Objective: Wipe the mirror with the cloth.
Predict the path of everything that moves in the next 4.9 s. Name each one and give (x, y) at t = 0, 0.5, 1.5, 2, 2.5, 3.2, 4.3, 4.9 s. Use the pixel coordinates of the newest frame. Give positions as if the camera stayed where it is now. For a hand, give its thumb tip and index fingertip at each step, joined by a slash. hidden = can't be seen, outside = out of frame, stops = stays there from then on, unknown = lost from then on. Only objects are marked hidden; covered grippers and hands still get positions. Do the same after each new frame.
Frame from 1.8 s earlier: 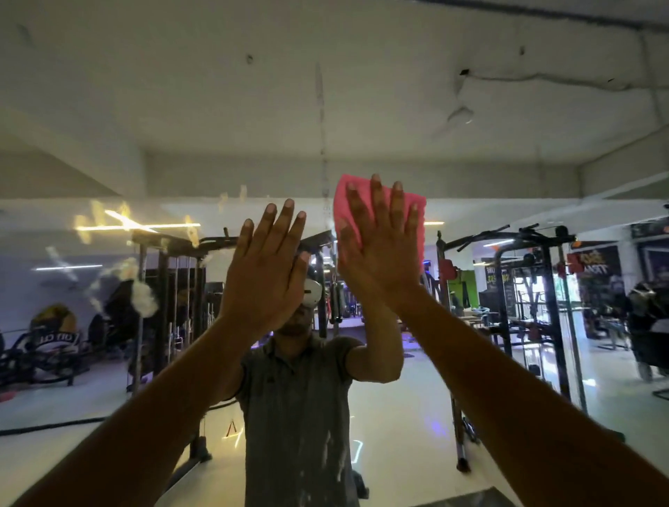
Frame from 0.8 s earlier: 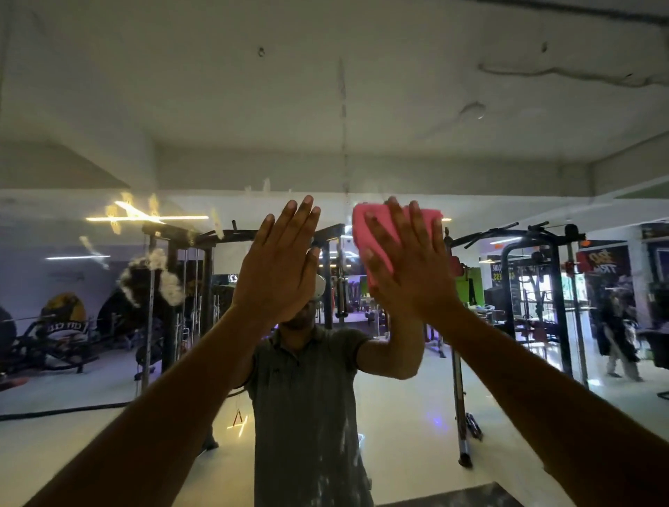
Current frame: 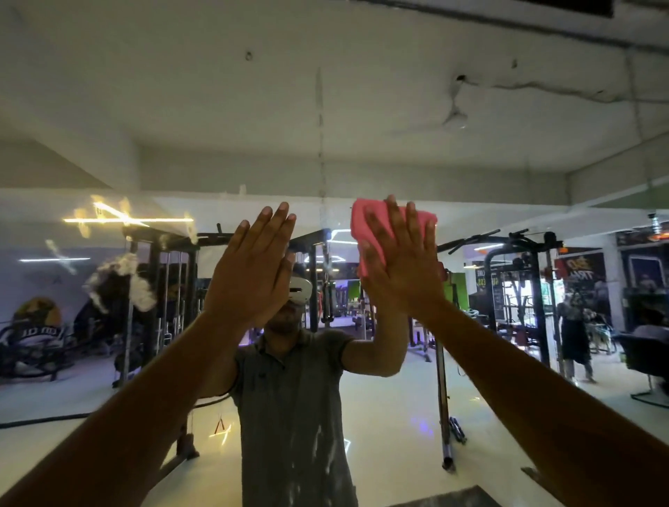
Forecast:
pink cloth: (395, 239) (384, 210) (405, 269) (404, 255) (387, 263) (356, 205) (286, 264) (247, 215)
left hand: (292, 254)/(288, 214) (291, 253)/(287, 214) (344, 258)/(337, 217) (345, 240)/(330, 195) (311, 230)/(303, 193) (277, 236)/(271, 191) (175, 238)/(173, 196) (145, 235)/(153, 194)
right hand: (367, 240)/(377, 204) (353, 205)/(367, 170) (374, 277)/(382, 234) (384, 261)/(388, 220) (362, 271)/(362, 232) (320, 198)/(341, 162) (258, 272)/(267, 228) (205, 219)/(233, 179)

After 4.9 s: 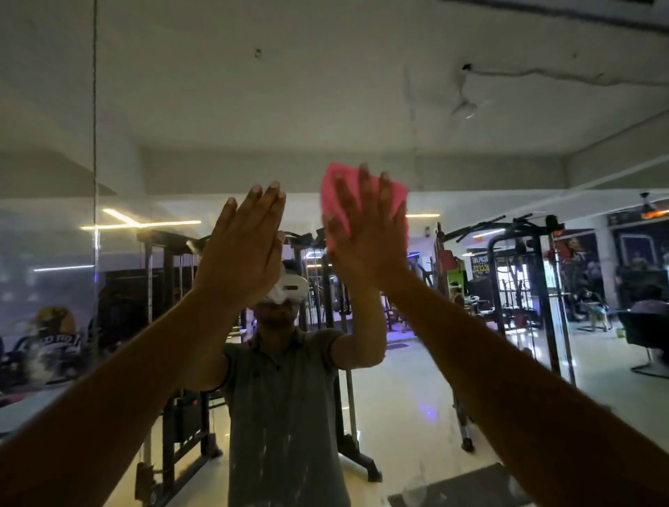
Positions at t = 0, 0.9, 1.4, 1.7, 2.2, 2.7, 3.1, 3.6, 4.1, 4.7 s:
pink cloth: (364, 209) (362, 249) (407, 196) (389, 245) (419, 222) (387, 287) (367, 283) (376, 251) (389, 259) (434, 207)
left hand: (282, 233)/(278, 194) (281, 233)/(276, 193) (303, 233)/(295, 194) (310, 237)/(298, 195) (322, 243)/(319, 202) (321, 249)/(315, 211) (294, 248)/(289, 209) (284, 248)/(287, 210) (336, 239)/(334, 196) (348, 223)/(334, 180)
right hand: (329, 215)/(346, 176) (342, 260)/(338, 219) (381, 197)/(391, 162) (370, 255)/(366, 214) (394, 223)/(408, 182) (364, 297)/(363, 254) (346, 297)/(345, 253) (353, 256)/(360, 217) (366, 263)/(368, 224) (414, 210)/(414, 173)

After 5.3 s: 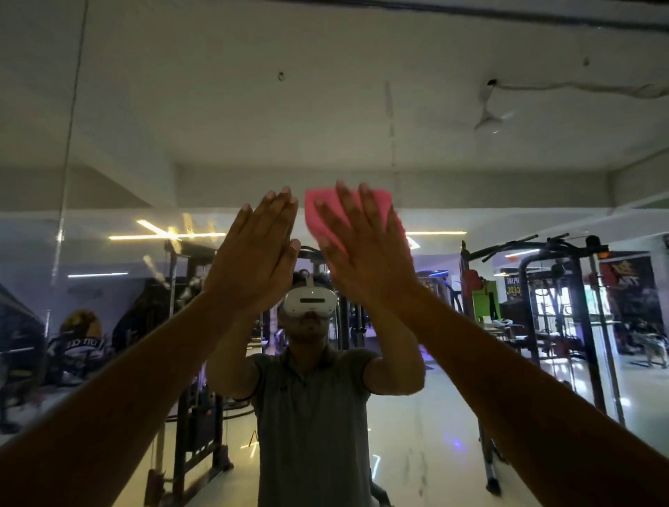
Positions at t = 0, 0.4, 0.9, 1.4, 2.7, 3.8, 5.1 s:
pink cloth: (354, 231) (338, 229) (315, 287) (305, 272) (374, 294) (338, 234) (219, 236)
left hand: (296, 240)/(291, 199) (265, 244)/(263, 201) (230, 249)/(238, 208) (219, 252)/(232, 210) (301, 266)/(296, 224) (191, 258)/(185, 215) (99, 263)/(112, 222)
right hand: (327, 236)/(331, 193) (301, 233)/(309, 186) (291, 300)/(295, 255) (284, 275)/(285, 233) (344, 297)/(350, 251) (309, 221)/(321, 202) (180, 233)/(207, 190)

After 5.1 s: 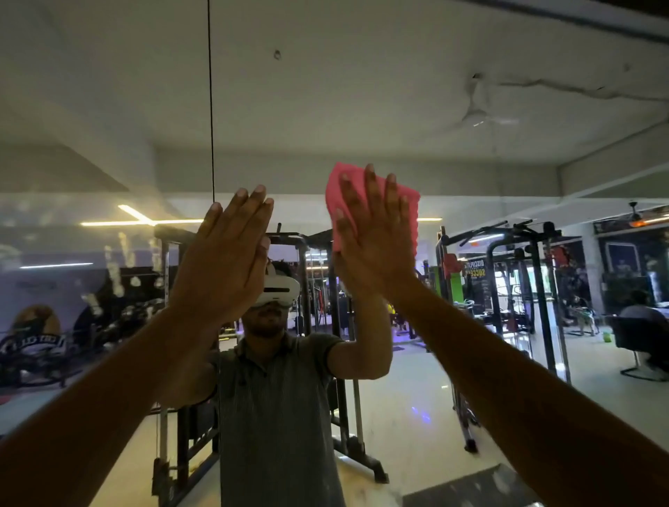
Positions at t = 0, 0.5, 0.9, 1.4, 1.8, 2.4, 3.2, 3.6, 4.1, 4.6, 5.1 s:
pink cloth: (372, 213) (344, 268) (370, 290) (406, 273) (403, 253) (411, 273) (387, 245) (375, 235) (376, 293) (367, 297) (364, 272)
left hand: (265, 239)/(266, 199) (263, 240)/(263, 200) (279, 252)/(276, 210) (298, 261)/(293, 218) (308, 264)/(305, 222) (331, 248)/(319, 203) (330, 247)/(313, 202) (317, 236)/(308, 196) (275, 247)/(266, 204) (253, 265)/(245, 221) (236, 263)/(234, 219)
right hand: (340, 210)/(355, 170) (316, 280)/(313, 231) (345, 303)/(346, 257) (376, 275)/(387, 234) (372, 256)/(385, 218) (384, 285)/(388, 241) (362, 256)/(362, 212) (348, 243)/(347, 199) (348, 305)/(344, 260) (342, 305)/(345, 259) (335, 273)/(350, 231)

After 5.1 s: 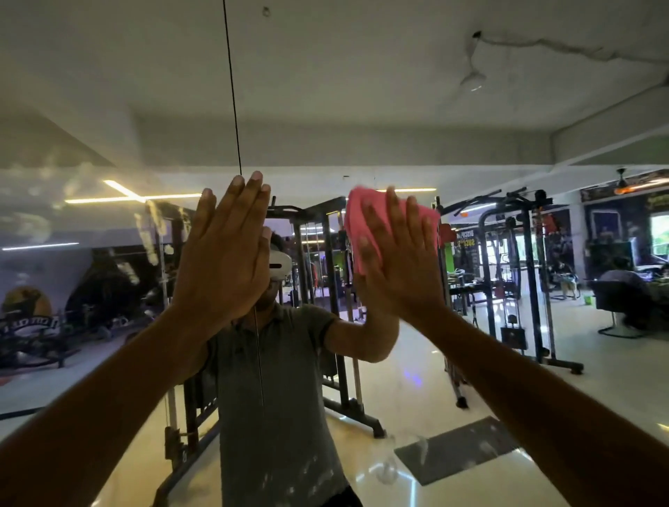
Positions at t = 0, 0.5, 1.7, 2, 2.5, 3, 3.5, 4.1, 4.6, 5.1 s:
pink cloth: (392, 235) (404, 240) (449, 232) (442, 175) (376, 193) (283, 241) (241, 256) (273, 274) (238, 283) (226, 325)
left hand: (268, 229)/(262, 184) (279, 227)/(273, 179) (377, 215)/(360, 173) (372, 212)/(353, 170) (305, 208)/(285, 162) (231, 217)/(215, 160) (148, 228)/(139, 180) (105, 263)/(103, 214) (90, 280)/(89, 225) (98, 284)/(87, 227)
right hand: (364, 237)/(376, 194) (376, 246)/(386, 202) (424, 241)/(421, 201) (410, 173)/(416, 131) (343, 188)/(358, 139) (253, 245)/(256, 197) (203, 264)/(209, 210) (238, 282)/(255, 232) (196, 286)/(225, 238) (197, 343)/(205, 287)

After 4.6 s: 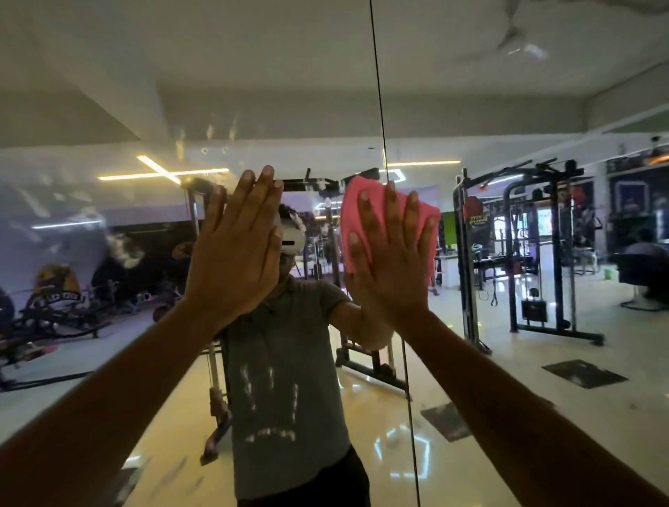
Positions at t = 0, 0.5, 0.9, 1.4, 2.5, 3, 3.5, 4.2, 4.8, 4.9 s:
pink cloth: (389, 231) (380, 267) (372, 253) (353, 186) (363, 199) (346, 194) (353, 221) (358, 228) (370, 267) (350, 272)
left hand: (279, 226)/(272, 179) (284, 230)/(271, 181) (273, 238)/(262, 192) (258, 234)/(247, 188) (254, 233)/(246, 189) (269, 233)/(259, 192) (264, 237)/(258, 193) stops
right hand: (356, 233)/(372, 192) (355, 282)/(358, 235) (345, 269)/(347, 220) (314, 191)/(336, 144) (333, 199)/(347, 158) (310, 204)/(322, 154) (333, 236)/(328, 188) (323, 238)/(331, 189) (344, 280)/(353, 234) (318, 286)/(328, 238)

